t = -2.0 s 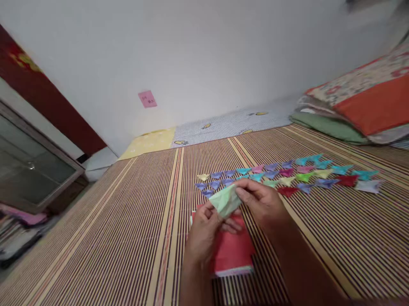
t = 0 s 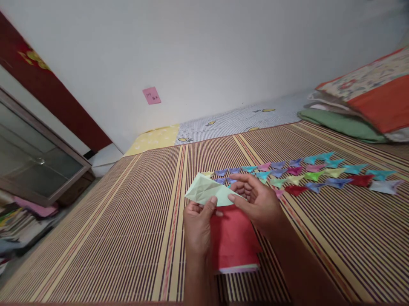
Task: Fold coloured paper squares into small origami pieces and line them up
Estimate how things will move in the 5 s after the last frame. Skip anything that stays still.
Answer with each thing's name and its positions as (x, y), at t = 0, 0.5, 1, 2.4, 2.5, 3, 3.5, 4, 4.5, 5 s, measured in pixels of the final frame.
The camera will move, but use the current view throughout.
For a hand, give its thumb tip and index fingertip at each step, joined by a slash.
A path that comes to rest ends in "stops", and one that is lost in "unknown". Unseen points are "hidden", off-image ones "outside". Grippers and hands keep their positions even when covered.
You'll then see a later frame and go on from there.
light green origami paper: (210, 190) (210, 184) (217, 190) (230, 204) (230, 204) (229, 203) (229, 202) (222, 201) (221, 197) (224, 200)
left hand: (219, 195)/(213, 196) (216, 194)/(213, 188) (205, 198)/(212, 188) (223, 201)/(220, 200) (223, 201)/(220, 200) (221, 200)/(218, 199) (218, 194)/(213, 181) (218, 197)/(215, 184) (222, 200)/(216, 184) (222, 194)/(223, 195)
right hand: (228, 194)/(230, 180) (229, 193)/(229, 178) (228, 197)/(228, 204) (233, 194)/(230, 195) (233, 193)/(231, 196) (232, 197)/(229, 200) (236, 189)/(232, 195) (236, 191)/(226, 192) (232, 187)/(230, 180) (228, 189)/(231, 191)

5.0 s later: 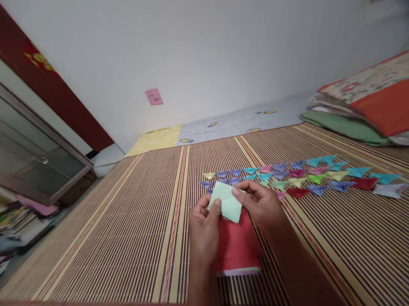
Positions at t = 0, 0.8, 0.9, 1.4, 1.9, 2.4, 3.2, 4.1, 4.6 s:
light green origami paper: (226, 201) (223, 201) (224, 200) (225, 199) (223, 201) (227, 205) (225, 208) (223, 208) (206, 190)
left hand: (224, 196)/(224, 197) (221, 195)/(222, 197) (211, 192)/(219, 198) (216, 201)/(214, 185) (212, 207)/(218, 191) (223, 217)/(222, 195) (224, 209)/(221, 197) (215, 197)/(221, 199) (208, 196)/(191, 180)
right hand: (230, 191)/(233, 192) (228, 190)/(232, 200) (229, 189)/(232, 198) (233, 188)/(236, 199) (240, 188)/(230, 181) (236, 197)/(230, 194) (237, 203)/(229, 198) (230, 193)/(229, 200) (216, 210)/(219, 200)

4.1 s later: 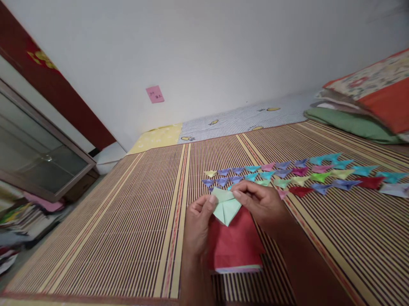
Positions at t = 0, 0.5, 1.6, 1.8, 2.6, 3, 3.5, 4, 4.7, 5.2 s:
light green origami paper: (225, 206) (208, 188) (220, 202) (221, 202) (221, 208) (222, 204) stops
left hand: (216, 195)/(222, 197) (209, 194)/(193, 178) (209, 195)/(213, 196) (206, 192)/(215, 196) (220, 199)/(217, 199) (213, 196)/(216, 195) (219, 199)/(215, 202) (218, 195)/(212, 197) (217, 194)/(208, 203) (218, 194)/(207, 188)
right hand: (232, 191)/(231, 198) (218, 208)/(221, 198) (241, 197)/(230, 192) (237, 199)/(227, 194) (225, 211)/(223, 200) (229, 191)/(231, 202) (225, 197)/(225, 199) (223, 196)/(228, 203) (223, 196)/(230, 205) (225, 195)/(232, 205)

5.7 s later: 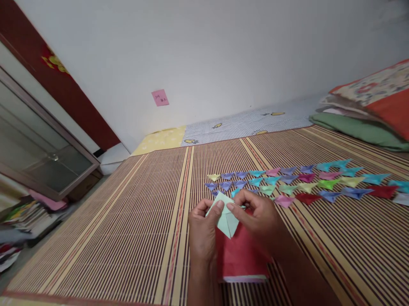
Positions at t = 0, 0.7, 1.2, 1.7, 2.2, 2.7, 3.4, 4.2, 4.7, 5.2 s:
light green origami paper: (225, 213) (227, 218) (229, 219) (227, 217) (228, 218) (232, 220) (235, 221) (237, 223) (229, 218) (226, 216)
left hand: (222, 201)/(218, 209) (227, 203)/(222, 214) (229, 206)/(225, 215) (226, 203)/(224, 211) (229, 205)/(227, 213) (233, 207)/(233, 217) (235, 209)/(234, 217) (238, 210)/(237, 220) (229, 206)/(227, 214) (225, 205)/(223, 211)
right hand: (229, 202)/(239, 212) (232, 202)/(234, 208) (232, 201)/(235, 207) (235, 212)/(243, 218) (232, 206)/(236, 207) (238, 204)/(229, 201) (236, 204)/(238, 209) (237, 204)/(240, 210) (230, 213)/(238, 215) (229, 208)/(237, 218)

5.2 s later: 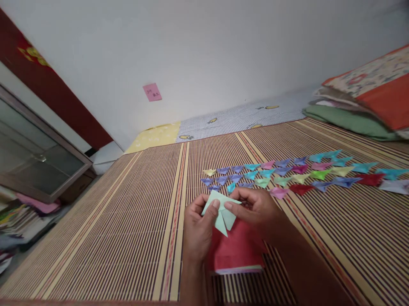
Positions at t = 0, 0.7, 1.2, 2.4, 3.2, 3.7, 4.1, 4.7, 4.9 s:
light green origami paper: (221, 211) (229, 219) (230, 211) (224, 208) (229, 179) (218, 187) (223, 194) (220, 195) (219, 193)
left hand: (220, 199)/(219, 206) (232, 203)/(231, 212) (231, 204)/(227, 209) (223, 199)/(223, 199) (232, 204)/(221, 190) (220, 193)/(216, 192) (221, 199)/(220, 195) (221, 199)/(219, 208) (220, 196)/(220, 207)
right hand: (224, 202)/(232, 212) (224, 198)/(228, 206) (232, 188)/(235, 198) (238, 186)/(241, 197) (237, 183)/(240, 185) (220, 200)/(220, 192) (231, 196)/(231, 197) (227, 194)/(231, 198) (227, 193)/(233, 199)

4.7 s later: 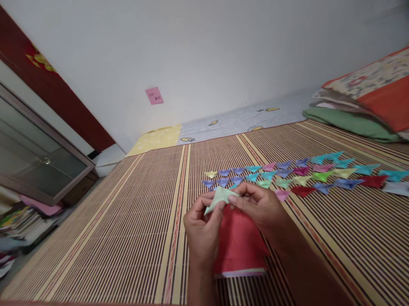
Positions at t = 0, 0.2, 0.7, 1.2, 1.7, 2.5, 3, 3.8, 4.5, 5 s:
left hand: (223, 201)/(221, 210) (222, 198)/(221, 209) (219, 196)/(216, 201) (219, 197)/(214, 203) (225, 197)/(218, 192) (221, 196)/(219, 198) (219, 198)/(218, 200) (226, 198)/(222, 203) (224, 200)/(223, 208) (223, 200)/(222, 204)
right hand: (228, 196)/(233, 200) (229, 195)/(234, 201) (231, 193)/(236, 198) (231, 193)/(236, 198) (232, 195)/(238, 197) (230, 192)/(231, 188) (230, 195)/(228, 191) (229, 199)/(230, 204) (223, 207)/(232, 213) (227, 202)/(235, 211)

